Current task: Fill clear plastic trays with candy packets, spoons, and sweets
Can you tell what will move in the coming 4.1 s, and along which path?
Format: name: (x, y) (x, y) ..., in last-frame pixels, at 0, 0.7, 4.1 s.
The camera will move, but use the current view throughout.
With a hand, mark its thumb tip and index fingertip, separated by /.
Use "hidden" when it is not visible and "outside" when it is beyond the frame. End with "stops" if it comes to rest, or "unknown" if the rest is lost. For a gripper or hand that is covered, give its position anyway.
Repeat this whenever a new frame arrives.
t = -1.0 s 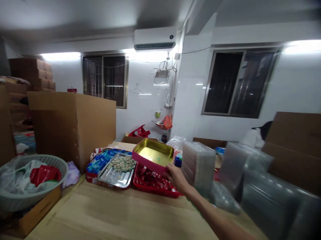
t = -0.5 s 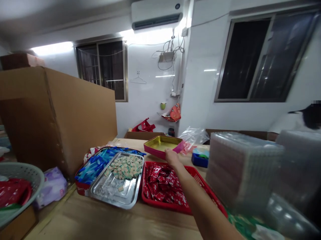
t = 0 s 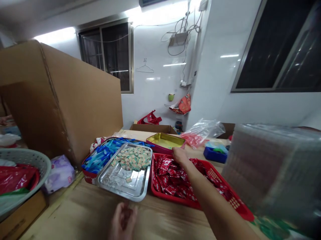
metal tray of sweets: (127, 170) (125, 167) (164, 148)
left hand: (137, 208)/(131, 208) (130, 186)/(129, 180) outside
right hand: (174, 152)/(173, 153) (188, 162)/(184, 166) outside

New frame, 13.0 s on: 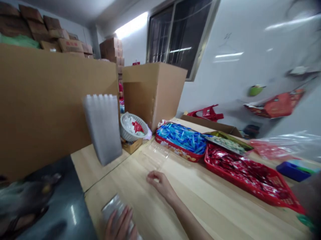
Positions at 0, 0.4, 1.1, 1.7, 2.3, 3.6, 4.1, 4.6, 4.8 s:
clear plastic tray: hidden hidden outside (216, 221) (216, 221) (216, 221) (195, 175) (188, 173) (188, 173)
clear plastic tray: hidden hidden hidden hidden outside (186, 206) (182, 189) (184, 187) (184, 187)
right hand: (148, 180)/(149, 179) outside outside outside outside (198, 212)/(195, 196) (194, 196)/(193, 182) (178, 206)/(178, 203) outside

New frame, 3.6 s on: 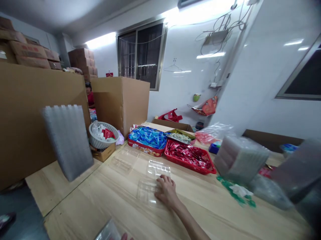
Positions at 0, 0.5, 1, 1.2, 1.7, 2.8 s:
clear plastic tray: (159, 169) (153, 165) (149, 165) stops
clear plastic tray: (149, 193) (148, 180) (145, 177) stops
clear plastic tray: hidden hidden hidden hidden outside (180, 227)
right hand: (158, 194)/(156, 183) (156, 183)/(155, 172) (140, 193)/(141, 191) outside outside outside

